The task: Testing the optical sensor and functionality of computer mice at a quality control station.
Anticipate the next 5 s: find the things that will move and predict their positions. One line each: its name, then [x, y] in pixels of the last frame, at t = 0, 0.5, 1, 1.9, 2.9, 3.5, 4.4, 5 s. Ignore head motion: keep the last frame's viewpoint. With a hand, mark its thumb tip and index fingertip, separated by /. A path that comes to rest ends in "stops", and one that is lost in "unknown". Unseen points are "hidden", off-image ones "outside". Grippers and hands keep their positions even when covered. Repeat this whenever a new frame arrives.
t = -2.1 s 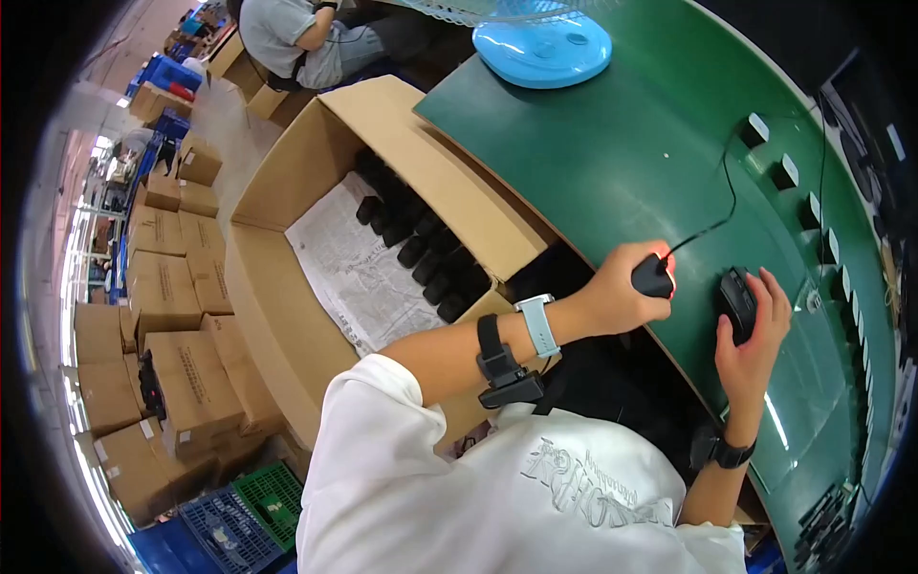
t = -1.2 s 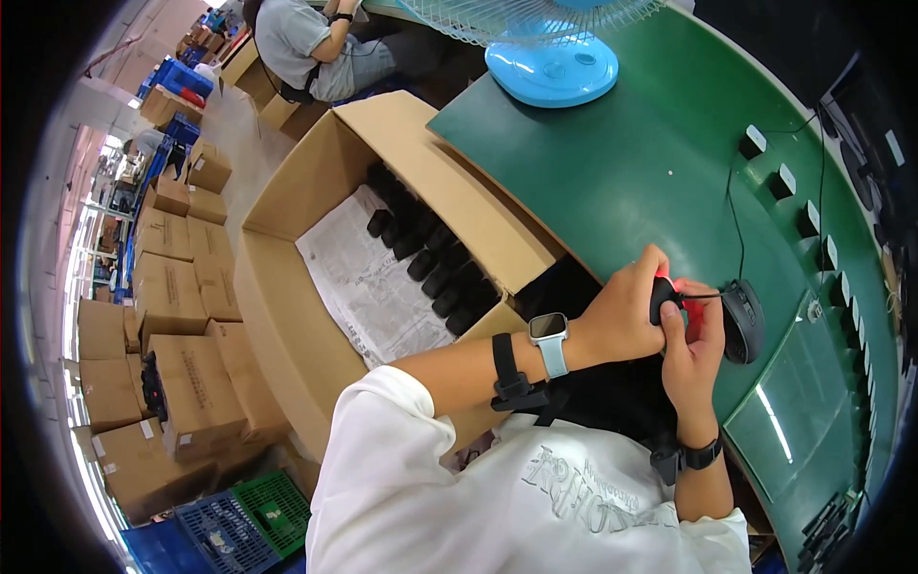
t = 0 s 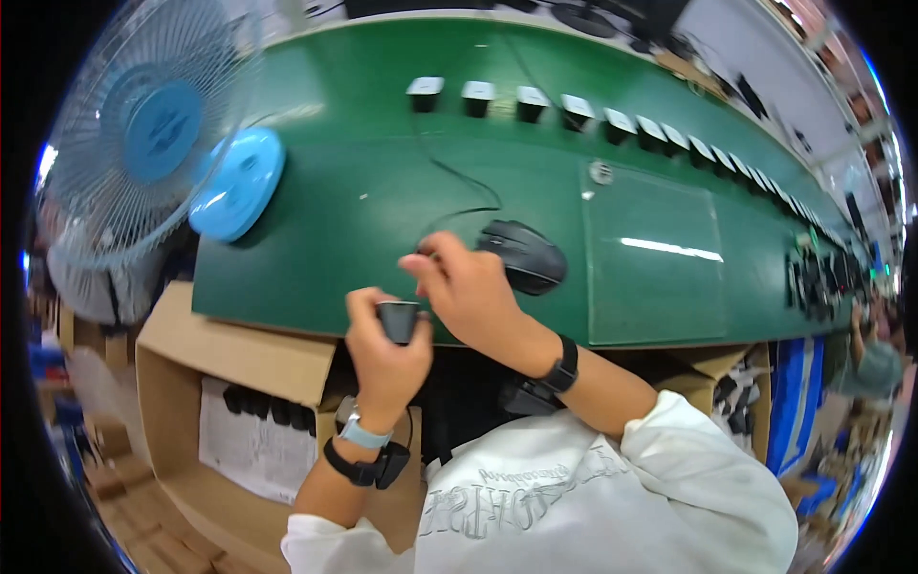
black computer mouse: [525, 257] [525, 257] [525, 257] [525, 257] [525, 257] [525, 257] [525, 257] [465, 255]
black USB cable: [485, 205] [464, 259] [464, 259] [464, 259] [465, 190] [466, 211] [423, 211] [420, 215]
black mouse charging dock: [397, 320] [465, 376] [760, 370] hidden hidden hidden hidden hidden
black mouse charging dock: [425, 93] [425, 93] [425, 93] [404, 89] [403, 301] [405, 295] [386, 270] [429, 288]
left hand: [423, 311]/[387, 298] [441, 354]/[453, 321] [412, 312]/[406, 287] [406, 301]/[386, 292] [415, 314]/[407, 283] [432, 307]/[410, 283] [364, 267]/[393, 249] [438, 306]/[414, 271]
right hand: [414, 263]/[422, 260] [481, 408]/[479, 362] [748, 375]/[760, 356] [400, 102]/[402, 92] [439, 268]/[421, 267] [543, 276]/[529, 254] [673, 305]/[675, 243] [476, 240]/[457, 206]

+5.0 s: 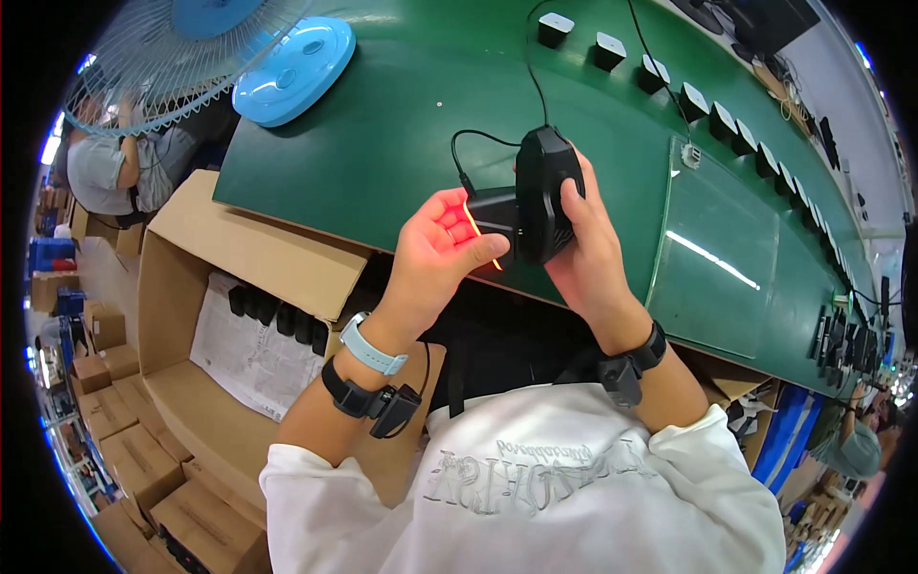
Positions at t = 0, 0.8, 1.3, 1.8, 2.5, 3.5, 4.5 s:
black computer mouse: [546, 194] [544, 218] [597, 221] [597, 221] [597, 221] [597, 221] [599, 208]
black USB cable: [498, 139] [501, 125] [572, 163] [456, 112] [593, 31] [514, 34] [559, 140]
black mouse charging dock: [492, 220] [449, 229] [477, 259] [332, 227] [234, 291] hidden hidden
black mouse charging dock: [608, 52] [608, 52] [608, 52] [608, 52] [583, 56] [486, 117] [471, 210]
left hand: [499, 241]/[477, 197] [463, 252]/[467, 210] [505, 261]/[496, 238] [361, 224]/[336, 201] [239, 293]/[226, 288] [467, 203]/[441, 151] [511, 230]/[499, 197]
right hand: [565, 180]/[546, 140] [540, 250]/[550, 185] [497, 256]/[503, 224] [361, 173]/[366, 168] [558, 57]/[568, 52] [484, 108]/[486, 114] [597, 214]/[625, 169]

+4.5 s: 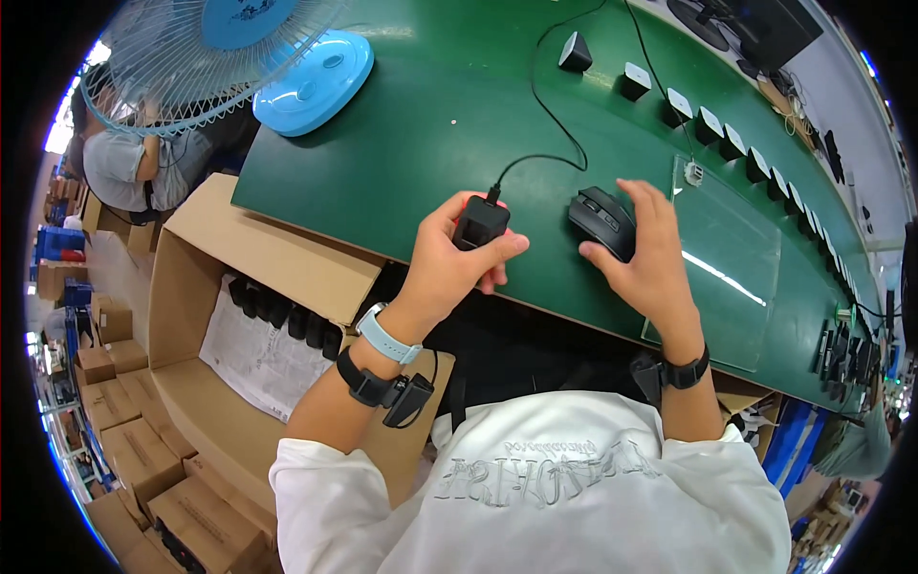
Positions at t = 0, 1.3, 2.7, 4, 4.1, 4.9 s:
black computer mouse: [602, 224] [601, 223] [598, 227] [598, 227] [592, 227] [554, 220]
black USB cable: [564, 159] [544, 153] [562, 28] [566, 195] [556, 185] [503, 168]
black mouse charging dock: [575, 53] [575, 53] [570, 60] [492, 277] [484, 270] [509, 256]
left hand: [517, 244]/[507, 212] [501, 268]/[484, 243] [222, 285]/[214, 279] [470, 211]/[524, 265] [461, 206]/[519, 254] [517, 273]/[511, 218]
right hand: [599, 230]/[626, 187] [601, 252]/[614, 198] [575, 70]/[583, 70] [547, 260]/[553, 241] [568, 246]/[578, 217] [548, 234]/[565, 183]

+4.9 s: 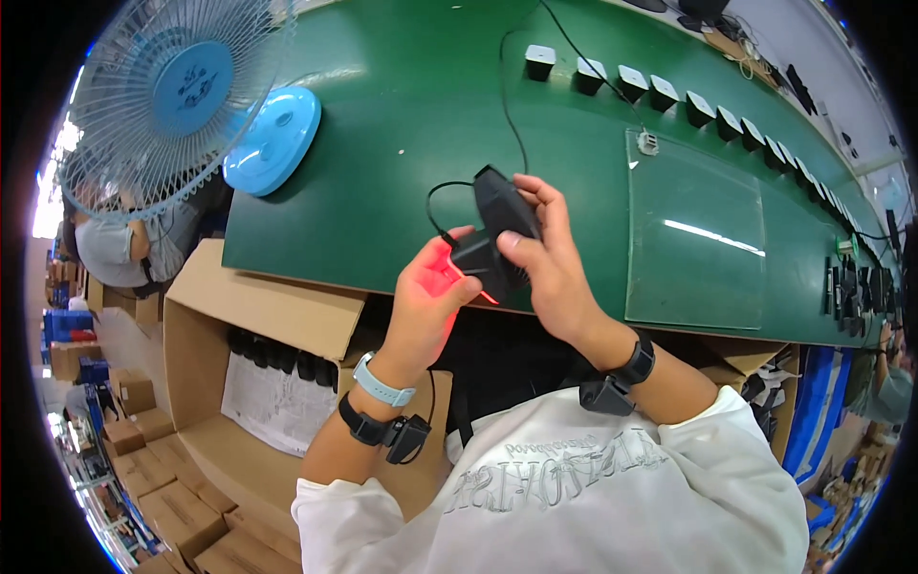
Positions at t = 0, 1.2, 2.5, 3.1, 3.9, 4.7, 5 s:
black computer mouse: [506, 222] [605, 200] stops
black USB cable: [452, 182] [482, 146] [531, 163] [539, 176] [544, 171] [548, 169] [543, 163]
black mouse charging dock: [475, 265] [490, 250] [378, 412] stops
left hand: [482, 280]/[472, 228] [488, 275]/[467, 249] [376, 420]/[360, 398] [336, 380]/[333, 373] [284, 353]/[273, 352] [253, 342]/[243, 340] [263, 347]/[254, 341]
right hand: [503, 238]/[515, 183] [502, 236]/[499, 225] [554, 222]/[549, 212] [544, 234]/[541, 225] [543, 239]/[540, 232] [548, 241]/[546, 234] [549, 239]/[548, 234]

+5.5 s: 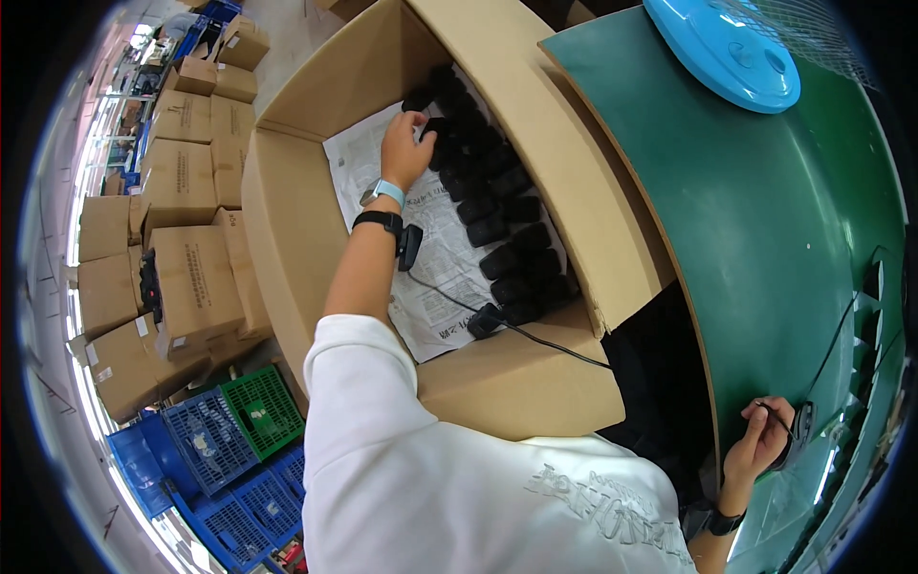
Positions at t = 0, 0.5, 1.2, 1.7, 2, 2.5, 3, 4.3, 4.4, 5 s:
black USB cable: [816, 380] [814, 381] [817, 379] [813, 378] [816, 374] [816, 375] [817, 380] [885, 229] [877, 219] [848, 481]
black mouse charging dock: [485, 320] [485, 320] [485, 320] [492, 313] [469, 309] [431, 301] [394, 294] hidden hidden hidden
black mouse charging dock: hidden hidden hidden hidden hidden hidden hidden [854, 215] [866, 222] [811, 473]
left hand: [433, 137]/[425, 124] [476, 221]/[471, 196] [436, 161]/[425, 149] [493, 327]/[466, 314] [487, 330]/[471, 312] [449, 343]/[464, 313] [397, 295]/[398, 272] unknown
right hand: [761, 406]/[763, 398] [760, 405]/[763, 396] [760, 406]/[763, 398] [764, 406]/[767, 398] [765, 406]/[766, 397] [759, 409]/[763, 401] [760, 411]/[764, 402] [840, 217]/[846, 210] [853, 219]/[861, 214] [812, 487]/[809, 475]

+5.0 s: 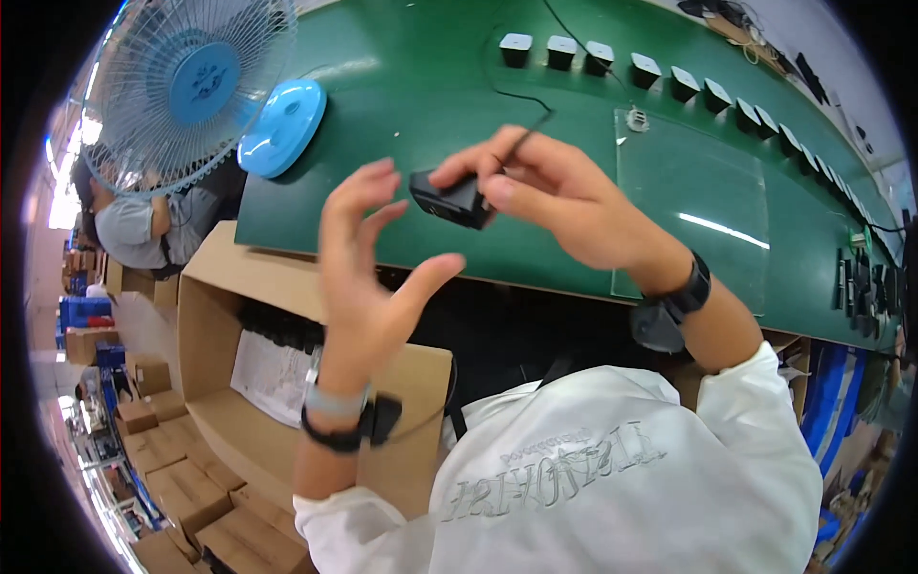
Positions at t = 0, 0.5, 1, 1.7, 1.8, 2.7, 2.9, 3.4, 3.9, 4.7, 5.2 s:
black computer mouse: [575, 181] [575, 181] [575, 181] [579, 192] [568, 199] [567, 207] [579, 201] hidden hidden hidden [593, 205]
black USB cable: [542, 115] [584, 170] [579, 174] [466, 144] [470, 137] [494, 142] [513, 145] [524, 164] [523, 162] [511, 55] [504, 14]
black mouse charging dock: [452, 198] [478, 220] [467, 224] [455, 219] [464, 224] [454, 220] [471, 220] [470, 240] [279, 365] [393, 379] hidden
black mouse charging dock: [515, 50] [515, 50] [515, 50] [515, 50] [515, 50] [515, 50] [515, 50] [515, 50] [515, 50] [496, 49] [485, 49]
left hand: [453, 246]/[400, 184] [497, 257]/[473, 207] [487, 256]/[462, 212] [440, 222]/[460, 196] [461, 238]/[463, 203] [463, 230]/[463, 198] [487, 242]/[477, 202] [474, 262]/[462, 220] [299, 375]/[274, 349] [397, 400]/[390, 378] [286, 366]/[271, 354]
right hand: [488, 191]/[480, 195] [525, 198]/[519, 195] [498, 200]/[496, 202] [575, 212]/[587, 165] [584, 198]/[563, 170] [573, 233]/[571, 173] [576, 215]/[568, 164] [494, 202]/[493, 192] [530, 201]/[527, 199] [569, 181]/[567, 179] [473, 67]/[483, 63]

